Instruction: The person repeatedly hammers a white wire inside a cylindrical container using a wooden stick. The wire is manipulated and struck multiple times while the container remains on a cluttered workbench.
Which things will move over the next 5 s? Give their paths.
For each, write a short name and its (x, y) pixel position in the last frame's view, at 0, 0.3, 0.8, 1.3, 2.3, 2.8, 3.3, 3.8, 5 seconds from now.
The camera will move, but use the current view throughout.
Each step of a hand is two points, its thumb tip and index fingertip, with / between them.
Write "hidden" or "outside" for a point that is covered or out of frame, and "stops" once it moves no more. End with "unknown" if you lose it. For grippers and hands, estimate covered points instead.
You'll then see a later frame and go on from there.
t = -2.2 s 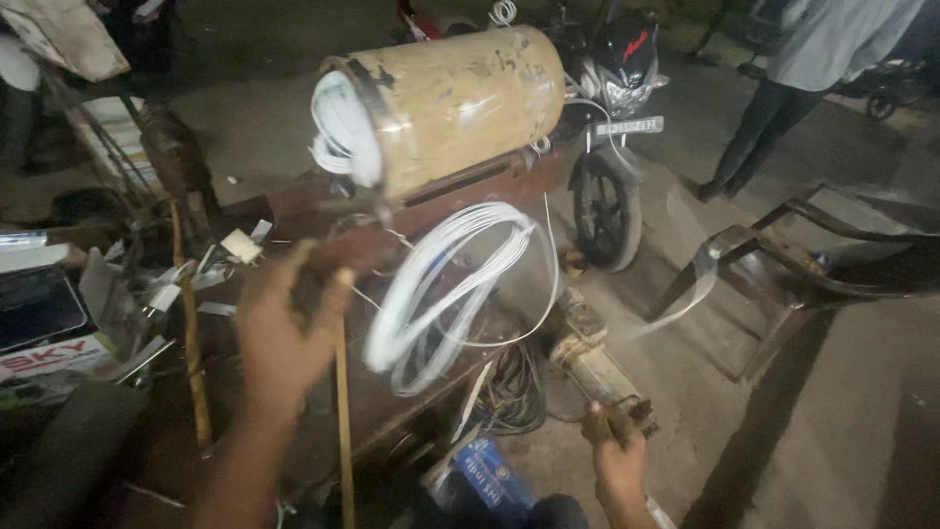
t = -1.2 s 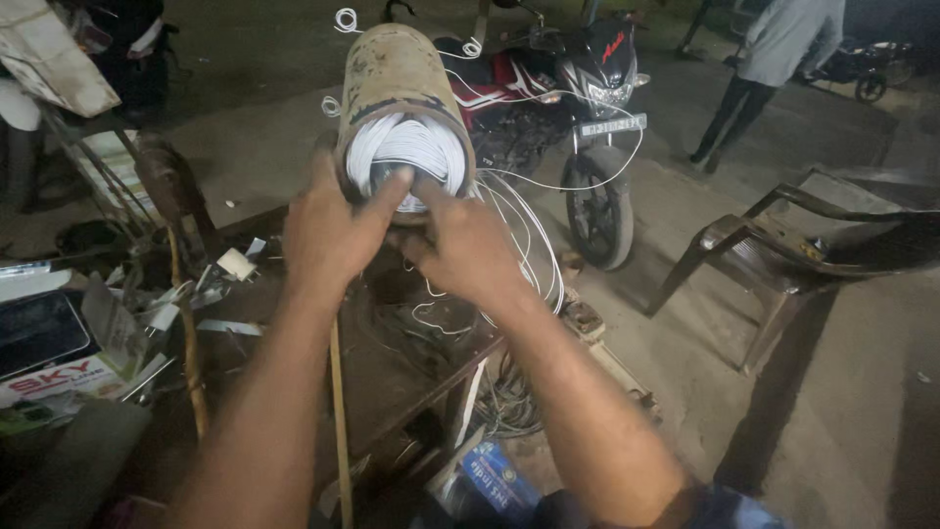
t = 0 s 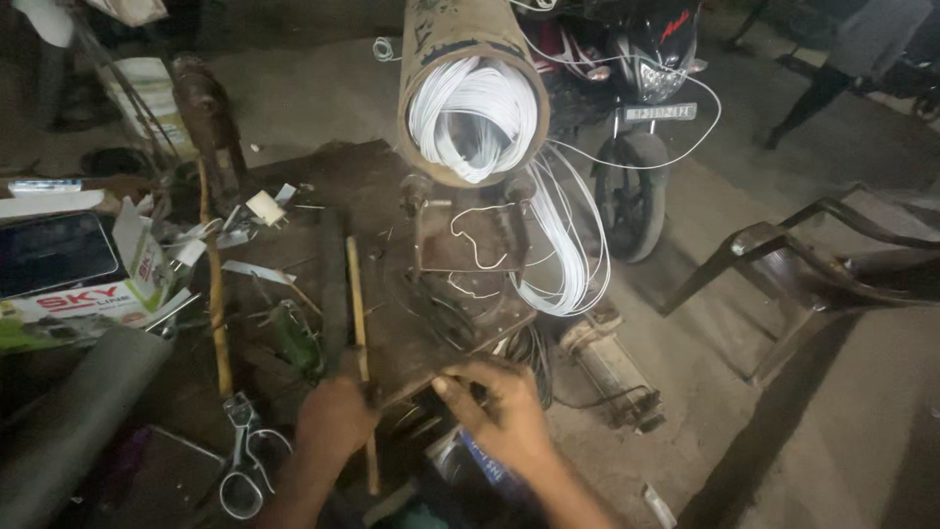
tan metal cylinder (motor casing): (470, 76) (470, 76) (470, 76) (480, 57) (463, 70) stops
long flat wooden stick: (361, 363) (347, 351) (717, 366) (784, 443) (785, 291) (851, 257) (812, 272) (909, 299) (701, 301)
white wire winding: (474, 118) (474, 118) (474, 118) (496, 128) (480, 122) (476, 117) (479, 119) (468, 122) (469, 122)
left hand: (375, 406)/(367, 400) (374, 411)/(345, 383) (429, 375)/(407, 346) (476, 110)/(513, 48) (468, 204)/(447, 163) (471, 175)/(441, 148) (486, 160)/(465, 169) (467, 186)/(445, 161) (455, 194)/(448, 160)
right hand: (443, 383)/(444, 372) (456, 374)/(454, 358) (665, 332)/(607, 348) (910, 464)/(767, 446) (674, 242)/(631, 212) (611, 166)/(552, 171) (595, 161)/(535, 172) (654, 191)/(561, 192) (591, 208)/(542, 211)

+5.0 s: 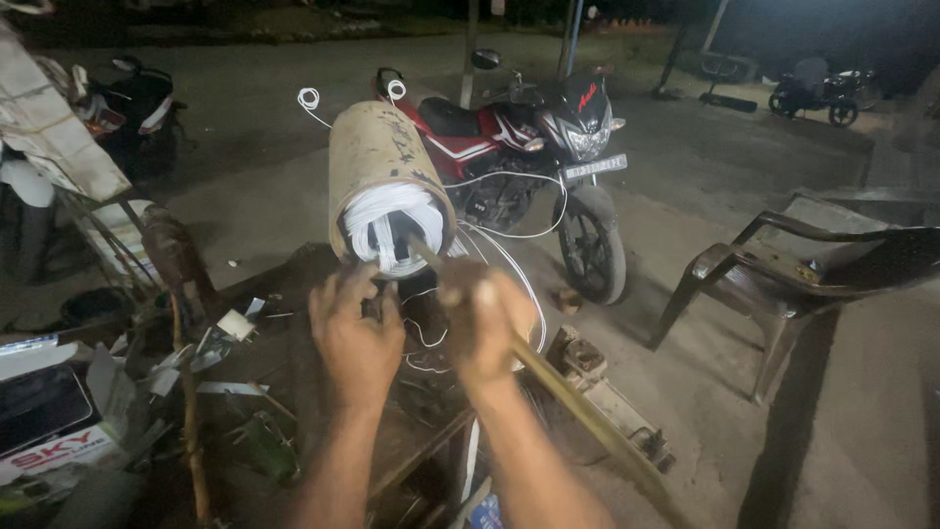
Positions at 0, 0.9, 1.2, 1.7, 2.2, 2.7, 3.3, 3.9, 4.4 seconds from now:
long flat wooden stick: (536, 367) (517, 369) (496, 355) (558, 341) (503, 410) (533, 383) (525, 404) (506, 326) (536, 399)
right hand: (487, 289)/(456, 296) (522, 351)/(490, 348) (444, 256)/(420, 260) (476, 254)/(454, 287) (541, 474)/(525, 458) (485, 297)/(478, 290) (510, 399)/(488, 369) (488, 296)/(458, 237) (520, 397)/(539, 325)

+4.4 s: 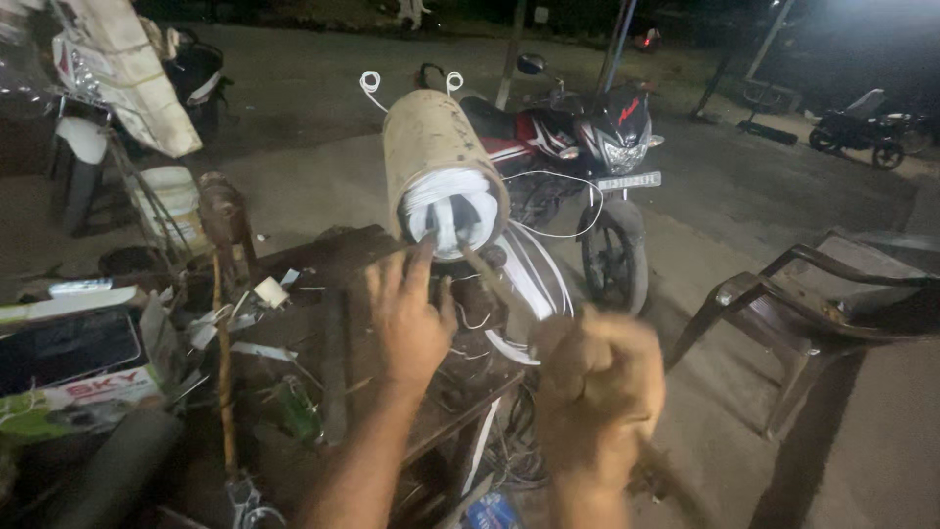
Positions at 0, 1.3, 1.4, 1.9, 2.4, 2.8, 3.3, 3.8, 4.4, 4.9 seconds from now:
long flat wooden stick: (587, 375) (578, 273) (586, 268) (660, 375) (541, 363) (562, 360) (544, 263) (534, 202) (563, 322) (601, 355)
left hand: (445, 283)/(429, 235) (460, 284)/(452, 239) (458, 282)/(447, 237) (456, 284)/(446, 240) (444, 285)/(450, 237) (437, 287)/(444, 237) (437, 289)/(433, 245) (441, 293)/(433, 245) (458, 260)/(436, 244) (440, 238)/(432, 233)
right hand: (578, 367)/(592, 310) (574, 209)/(530, 231) (581, 200)/(540, 225) (661, 307)/(606, 327) (526, 436)/(522, 442) (581, 358)/(533, 348) (543, 197)/(501, 224) (497, 122)/(475, 193) (536, 283)/(526, 289) (609, 320)/(563, 316)

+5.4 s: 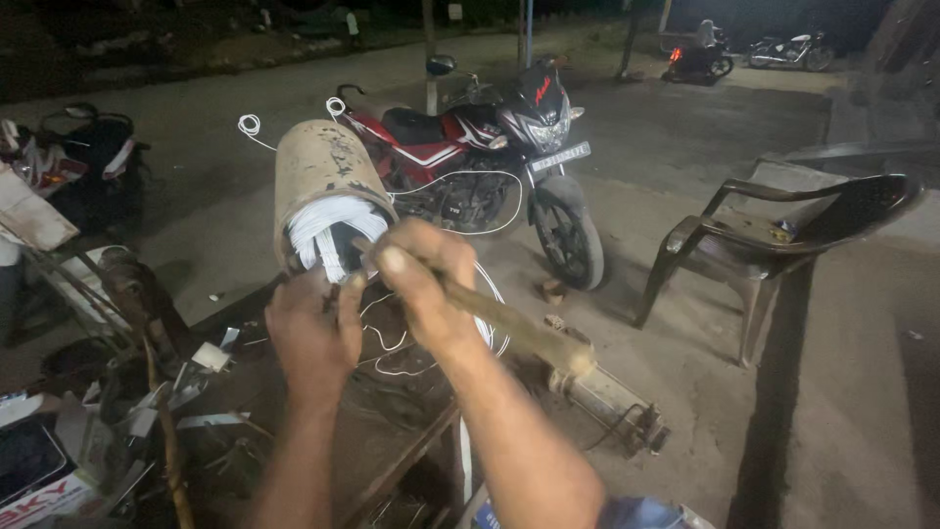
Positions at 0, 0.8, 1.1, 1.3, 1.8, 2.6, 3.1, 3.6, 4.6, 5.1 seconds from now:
long flat wooden stick: (467, 300) (466, 331) (438, 270) (391, 227) (443, 325) (483, 380) (439, 269) (462, 389) (437, 396) (424, 328)
left hand: (352, 280)/(335, 291) (350, 288)/(328, 273) (355, 283)/(330, 274) (360, 292)/(340, 278) (357, 289)/(330, 286) (349, 285)/(330, 276) (353, 297)/(336, 289) (345, 289)/(322, 277) (347, 297)/(324, 274) (347, 318)/(334, 271)
right hand: (394, 255)/(387, 266) (414, 285)/(398, 279) (374, 212)/(357, 237) (329, 180)/(333, 225) (372, 255)/(357, 291) (512, 387)/(460, 370) (371, 192)/(350, 231) (464, 360)/(426, 349) (468, 424)/(428, 408) (395, 254)/(376, 257)

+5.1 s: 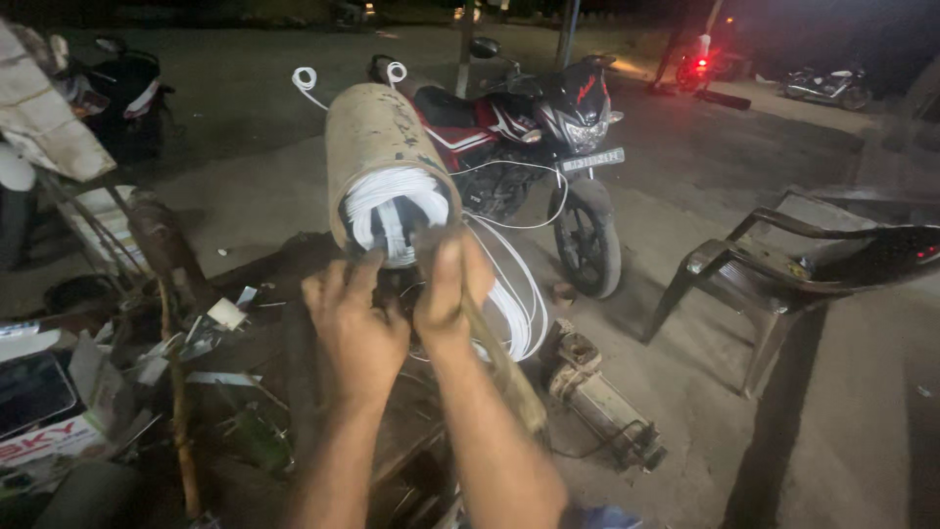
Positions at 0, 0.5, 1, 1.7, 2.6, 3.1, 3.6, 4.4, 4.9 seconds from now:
long flat wooden stick: (473, 323) (526, 278) (498, 418) (462, 315) (552, 372) (518, 319) (597, 396) (597, 366) (503, 320)
left hand: (385, 299)/(380, 249) (395, 285)/(372, 250) (401, 273)/(379, 248) (395, 275)/(383, 258) (407, 276)/(379, 249) (400, 282)/(377, 242) (404, 289)/(381, 247) (403, 291)/(374, 248) (382, 295)/(373, 251)
right hand: (456, 241)/(429, 240) (450, 184)/(430, 234) (524, 463)/(510, 443) (421, 235)/(411, 234) (618, 366)/(572, 358) (508, 253)/(476, 261) (600, 320)/(548, 326) (597, 296)/(544, 320) (469, 249)/(443, 258)

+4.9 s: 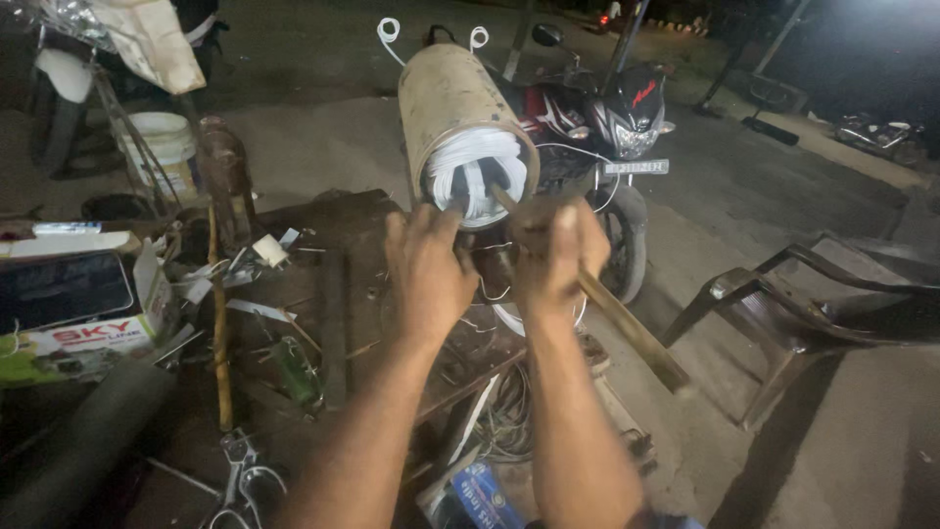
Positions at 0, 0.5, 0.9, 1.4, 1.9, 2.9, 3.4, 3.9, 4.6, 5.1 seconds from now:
long flat wooden stick: (587, 288) (609, 298) (691, 368) (593, 356) (599, 359) (651, 355) (748, 388) (522, 130) (489, 130) (494, 112)
white wire winding: (476, 175) (471, 175) (474, 174) (469, 168) (471, 180) (468, 173) (476, 180) (470, 181) (457, 191) (453, 181)
left hand: (457, 251)/(459, 208) (464, 246)/(451, 209) (471, 253)/(461, 200) (467, 239)/(444, 200) (468, 239)/(452, 205) (441, 252)/(445, 201) (474, 236)/(455, 204) (469, 223)/(461, 219) (454, 199)/(458, 222) (443, 248)/(425, 187)
right hand: (573, 216)/(535, 223) (558, 195)/(544, 241) (690, 311)/(634, 324) (643, 403)/(596, 381) (589, 265)/(547, 268) (624, 250)/(578, 265) outside/(905, 456) (483, 161)/(501, 118) (456, 134)/(481, 107) (475, 140)/(481, 117)

